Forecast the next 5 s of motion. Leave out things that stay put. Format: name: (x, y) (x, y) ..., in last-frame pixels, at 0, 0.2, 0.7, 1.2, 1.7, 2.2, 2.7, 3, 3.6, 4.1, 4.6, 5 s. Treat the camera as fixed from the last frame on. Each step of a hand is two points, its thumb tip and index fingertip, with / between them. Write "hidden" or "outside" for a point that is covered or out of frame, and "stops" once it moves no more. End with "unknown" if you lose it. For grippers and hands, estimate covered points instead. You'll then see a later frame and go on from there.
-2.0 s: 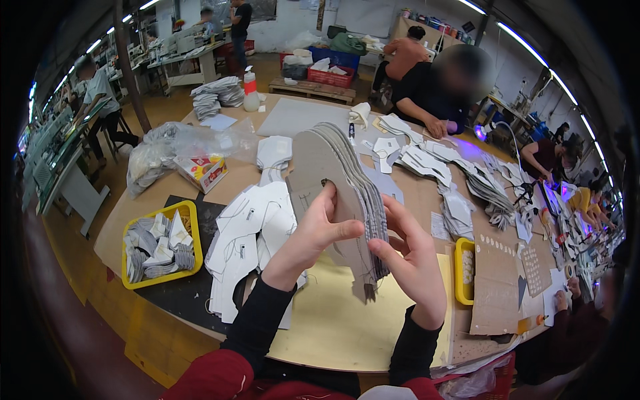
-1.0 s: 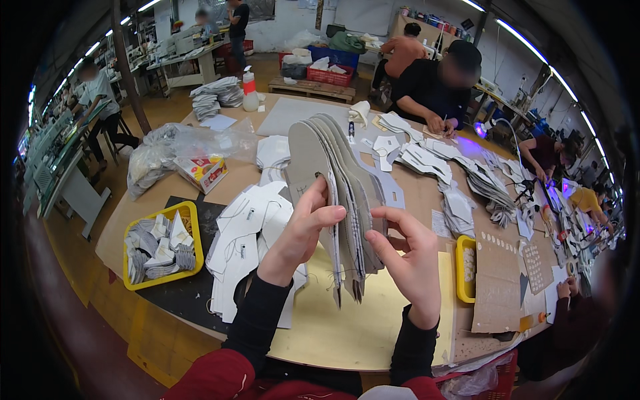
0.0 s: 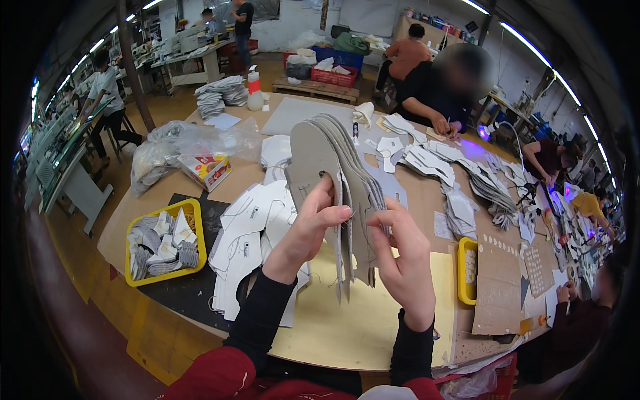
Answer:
stack of large white and grey shoe upper pieces: (338, 200) (336, 198) (369, 215) (357, 213) (352, 210) (351, 204) (347, 192) (373, 183) (365, 194) (351, 184) (341, 174) (336, 178)
left hand: (345, 208)/(355, 172) (351, 214)/(353, 172) (398, 274)/(388, 197) (372, 234)/(370, 176) (363, 223)/(367, 178) (359, 219)/(364, 178) (378, 196)/(369, 171) (395, 213)/(395, 178) (408, 239)/(376, 183) (388, 223)/(357, 172) (369, 216)/(345, 169) (373, 223)/(346, 170)
right hand: (365, 240)/(373, 218) (355, 252)/(369, 223) (412, 219)/(422, 194) (388, 251)/(401, 199) (392, 237)/(399, 205) (388, 234)/(387, 217) (373, 232)/(368, 210) (373, 226)/(369, 202) (367, 242)/(364, 214) (366, 242)/(366, 208) (370, 233)/(374, 195) (369, 237)/(375, 195)

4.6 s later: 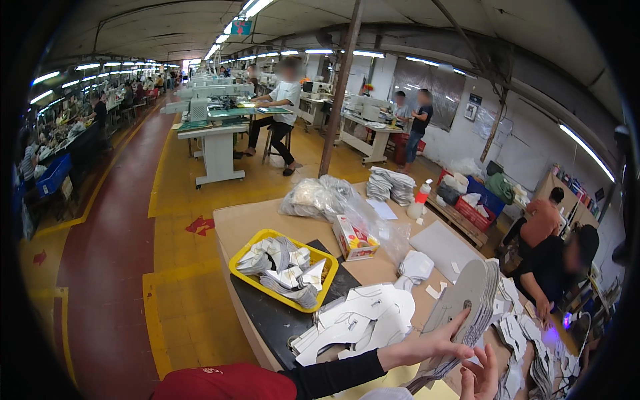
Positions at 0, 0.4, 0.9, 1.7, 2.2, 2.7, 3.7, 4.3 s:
stack of large white and grey shoe upper pieces: (465, 315) (460, 317) (457, 323) (461, 333) (464, 331) (462, 332) (483, 370) outside
left hand: (469, 353)/(465, 311) (467, 359)/(465, 313) (457, 361)/(462, 313) (456, 382)/(465, 322) (458, 380)/(465, 319) (459, 382)/(468, 321) outside/(473, 376) (317, 359)/(334, 345)
right hand: (458, 365)/(476, 341) (455, 367)/(477, 341) (453, 363)/(477, 336) (465, 364)/(492, 337) (474, 358)/(480, 350) (475, 362)/(485, 353) (500, 385)/(517, 372) outside

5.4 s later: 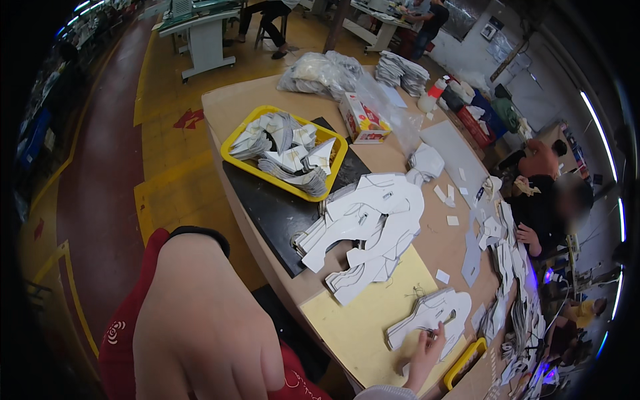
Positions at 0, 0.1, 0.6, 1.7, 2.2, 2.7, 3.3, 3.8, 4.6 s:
stack of large white and grey shoe upper pieces: (432, 320) (432, 320) (430, 321) (427, 339) stops
left hand: outside outside (314, 156)/(302, 144) (299, 147)/(289, 134) (301, 130)/(299, 127) (315, 193)/(312, 167) (315, 165)/(309, 149) (322, 177)/(314, 154) (328, 181)/(327, 152)
right hand: (424, 338)/(440, 326) (406, 332)/(426, 320) (423, 360)/(441, 351) (416, 369)/(422, 365) (423, 375)/(431, 373) (429, 373)/(439, 370) (403, 355)/(414, 348) (392, 351)/(405, 343) (385, 349)/(391, 340)

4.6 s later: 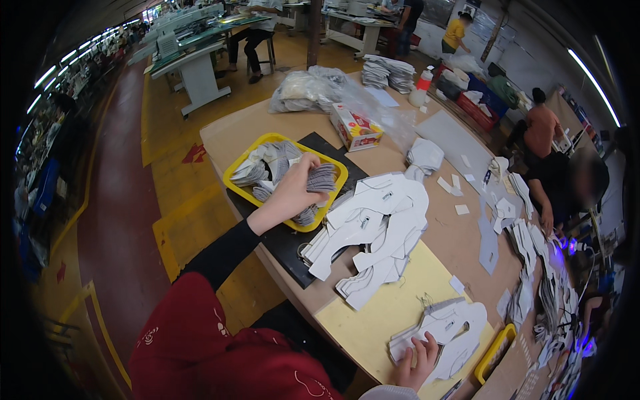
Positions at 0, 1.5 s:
stack of small grey fabric pieces: (316, 188) (278, 216)
clump of yellow rubber bands: (337, 175) (321, 182)
left hand: (326, 195)/(320, 168) (290, 228)/(290, 199)
right hand: (410, 352)/(414, 342) (320, 186)/(324, 167)

